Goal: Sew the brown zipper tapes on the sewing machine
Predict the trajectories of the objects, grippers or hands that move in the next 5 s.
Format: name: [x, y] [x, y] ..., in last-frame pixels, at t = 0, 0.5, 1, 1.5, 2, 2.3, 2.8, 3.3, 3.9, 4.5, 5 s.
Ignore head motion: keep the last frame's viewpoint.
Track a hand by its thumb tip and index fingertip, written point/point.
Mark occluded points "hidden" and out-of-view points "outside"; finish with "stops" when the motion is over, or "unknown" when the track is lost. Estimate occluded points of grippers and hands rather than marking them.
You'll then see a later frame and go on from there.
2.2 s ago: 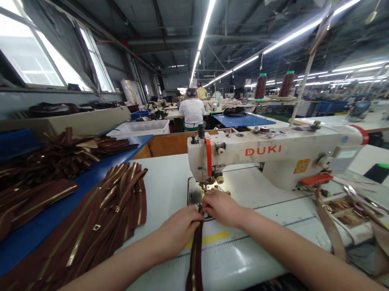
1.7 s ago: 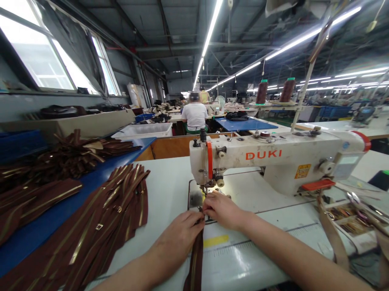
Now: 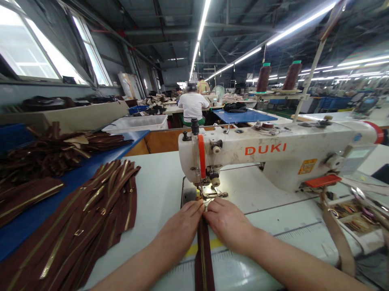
left hand: [194, 219]/[206, 209] [197, 212]/[208, 205] [197, 211]/[206, 204] [197, 211]/[206, 207] [197, 210]/[205, 205] [203, 249]/[215, 237] [215, 271]/[223, 257] [216, 269]/[223, 266] [203, 244]/[214, 245] [201, 240]/[214, 238] [201, 239]/[213, 238]
right hand: [205, 220]/[205, 222] [207, 217]/[207, 218] [207, 215]/[206, 215] [207, 214]/[206, 215] [207, 210]/[206, 211] [215, 227]/[211, 234] [217, 238]/[213, 251] [213, 243]/[212, 248] [214, 251]/[210, 249] [219, 244]/[214, 244] [217, 249]/[215, 248]

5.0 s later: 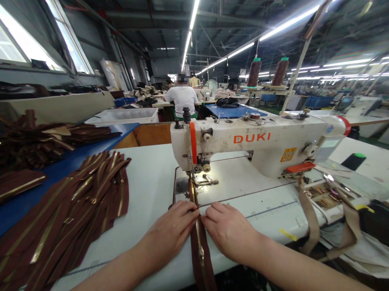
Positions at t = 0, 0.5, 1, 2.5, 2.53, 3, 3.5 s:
brown zipper tape with gold teeth: [199, 237] [199, 237] [198, 233] [191, 227] [191, 227] [171, 232] [141, 244]
left hand: [192, 219]/[203, 219] [192, 222]/[202, 214] [190, 222]/[201, 213] [192, 200]/[197, 193] [192, 200]/[198, 193] [169, 288]/[176, 246] [115, 262]/[121, 258]
right hand: [206, 228]/[205, 228] [206, 229]/[204, 226] [205, 228]/[204, 227] [202, 193]/[200, 194] [202, 192]/[200, 194] [199, 198]/[190, 196] [184, 219]/[176, 222]

